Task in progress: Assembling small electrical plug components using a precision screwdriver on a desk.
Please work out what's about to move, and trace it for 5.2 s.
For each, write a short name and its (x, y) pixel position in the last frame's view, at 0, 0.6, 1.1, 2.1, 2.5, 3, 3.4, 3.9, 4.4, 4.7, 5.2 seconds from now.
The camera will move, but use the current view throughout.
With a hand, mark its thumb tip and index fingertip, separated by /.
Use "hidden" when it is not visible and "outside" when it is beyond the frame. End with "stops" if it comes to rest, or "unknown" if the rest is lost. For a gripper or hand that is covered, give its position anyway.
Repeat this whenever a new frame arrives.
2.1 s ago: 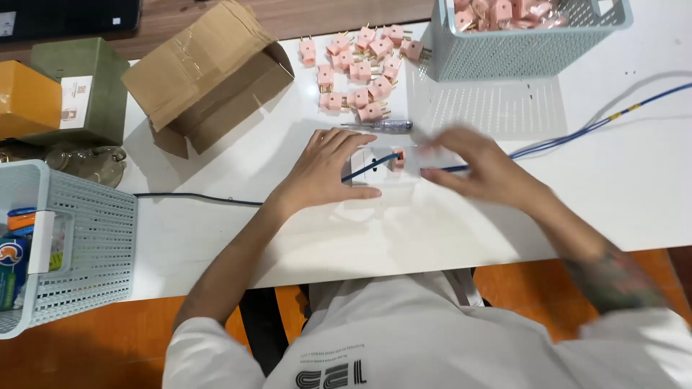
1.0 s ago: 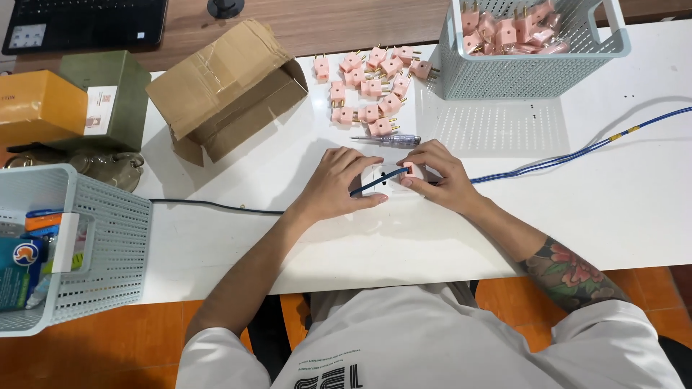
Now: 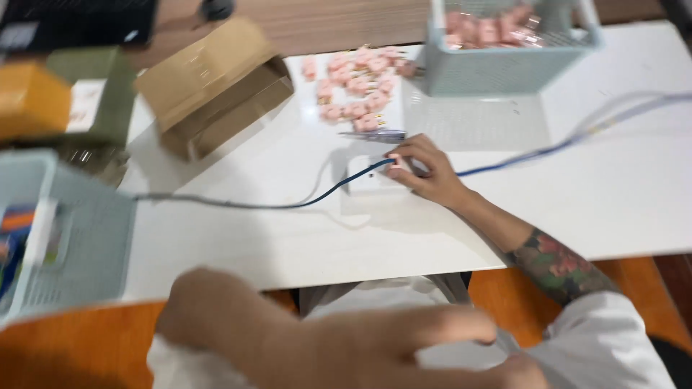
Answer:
pink plug with dark blue cord: (396, 161) (398, 159) (399, 155) (397, 157) (399, 153) (399, 153) (400, 155) (399, 152) (399, 152) (405, 156) (371, 127)
left hand: (478, 383)/outside (387, 187)/(379, 127) (378, 188)/(371, 147) (379, 197)/(369, 147) (380, 189)/(372, 148) (378, 189)/(370, 150) (379, 190)/(372, 149) (378, 187)/(372, 149) (378, 187)/(371, 149) (376, 186)/(369, 148) (338, 146)/(349, 144)
right hand: (389, 173)/(387, 157) (394, 167)/(391, 147) (397, 173)/(393, 141) (390, 190)/(389, 148) (395, 163)/(393, 148) (394, 161)/(394, 151) (395, 170)/(392, 146) (394, 164)/(393, 148) (393, 157)/(392, 149) (396, 166)/(398, 146) (388, 196)/(387, 134)

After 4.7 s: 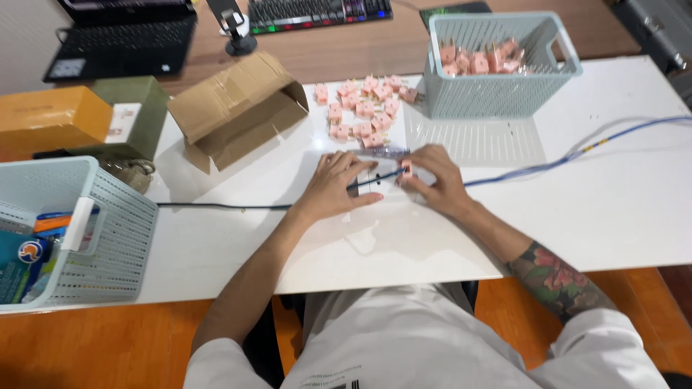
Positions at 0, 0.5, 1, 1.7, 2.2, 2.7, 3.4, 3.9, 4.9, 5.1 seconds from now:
pink plug with dark blue cord: (407, 171) (375, 144) (368, 164) (384, 173) (382, 188) (383, 190) (381, 193) stops
white power socket with blue wire: (387, 180) (385, 181) (435, 133) stops
clear-handled screwdriver: (383, 151) (383, 151) (383, 151) (383, 151) (380, 152) (410, 146) (396, 172) (394, 182) (387, 167) (387, 172)
left hand: (379, 199)/(373, 165) (344, 160)/(355, 159) (326, 169)/(347, 171) (364, 181)/(370, 168) (384, 198)/(379, 186) (384, 199)/(379, 187) (383, 200)/(381, 187) stops
right hand: (398, 180)/(399, 161) (390, 209)/(390, 151) (432, 150)/(445, 113) (393, 181)/(388, 168) (389, 155)/(394, 148) (414, 146)/(408, 134) (392, 181)/(399, 163) (399, 188)/(408, 175) (382, 169)/(379, 158) (381, 178)/(377, 165)

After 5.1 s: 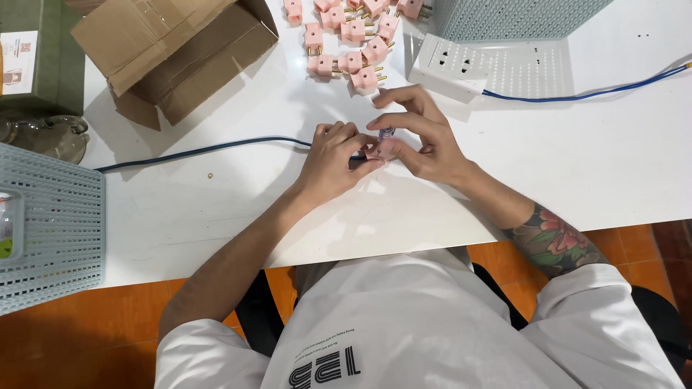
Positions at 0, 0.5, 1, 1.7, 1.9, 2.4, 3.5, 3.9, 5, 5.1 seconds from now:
pink plug with dark blue cord: (379, 151) (379, 154) (381, 152) (381, 152) (381, 151) (380, 143) (344, 112) (350, 123) (375, 148) (376, 151)
clear-handled screwdriver: (385, 136) (390, 132) (396, 131) (391, 135) (393, 134) (444, 89) (442, 130) (452, 110) (416, 145) (419, 138)
left hand: (378, 164)/(374, 146) (382, 163)/(379, 144) (382, 163)/(379, 141) (383, 162)/(379, 141) (381, 163)/(378, 142) (351, 141)/(378, 122) (326, 109)/(329, 97) (332, 118)/(344, 114) (369, 161)/(363, 148) (368, 162)/(360, 149)
right hand: (377, 143)/(373, 126) (399, 117)/(379, 116) (401, 123)/(385, 107) (398, 130)/(388, 115) (391, 132)/(385, 116) (453, 82)/(448, 59) (385, 160)/(373, 154) (385, 133)/(374, 125) (383, 158)/(381, 137) (384, 149)/(381, 130)

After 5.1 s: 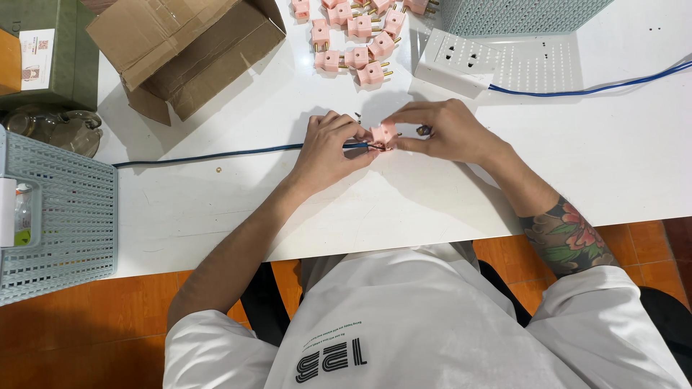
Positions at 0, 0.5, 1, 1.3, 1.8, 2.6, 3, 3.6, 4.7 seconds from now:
clear-handled screwdriver: (425, 131) (439, 101) (422, 99) (406, 116) (403, 122) (401, 127) (402, 123) (403, 128) (428, 97)
pink plug cover: (383, 133) (405, 96) (406, 91) stops
left hand: (374, 155)/(365, 143) (386, 150)/(388, 134) (390, 153)/(390, 139) (389, 155)/(385, 140) (388, 155)/(385, 141) (388, 155)/(387, 139) (389, 154)/(388, 140) (389, 155)/(384, 144) (382, 142)/(382, 131)
right hand: (390, 142)/(387, 123) (415, 96)/(413, 92) (423, 100)/(417, 80) (399, 120)/(394, 99) (409, 116)/(392, 105) (405, 124)/(394, 115) (407, 119)/(392, 100) (397, 131)/(388, 113) (435, 93)/(438, 57)

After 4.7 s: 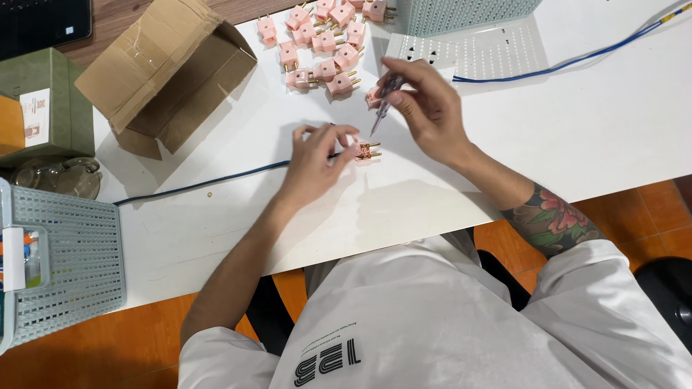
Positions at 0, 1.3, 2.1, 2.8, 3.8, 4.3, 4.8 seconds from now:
clear-handled screwdriver: (385, 99) (368, 124) stops
right hand: (391, 95)/(386, 61) (370, 123)/(363, 107) (362, 126)/(354, 105) (367, 117)/(348, 101) (364, 123)/(348, 101) (363, 126)/(349, 100) (363, 129)/(351, 108)

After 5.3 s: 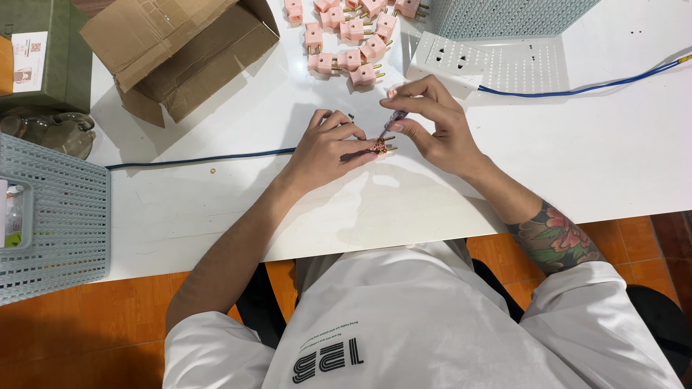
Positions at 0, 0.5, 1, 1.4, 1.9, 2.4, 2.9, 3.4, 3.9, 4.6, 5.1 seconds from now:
clear-handled screwdriver: (394, 120) (402, 106) (394, 119) (393, 126) (392, 129) (393, 129) (390, 134) (389, 135) (389, 134) (392, 132) (392, 128)
right hand: (394, 121)/(385, 100) (405, 105)/(401, 73) (388, 125)/(389, 101) (392, 129)/(387, 110) (389, 132)/(380, 114) (393, 128)/(380, 111) (390, 136)/(378, 122) (388, 141)/(378, 121) (386, 140)/(377, 120) (394, 130)/(379, 119) (394, 128)/(377, 111)

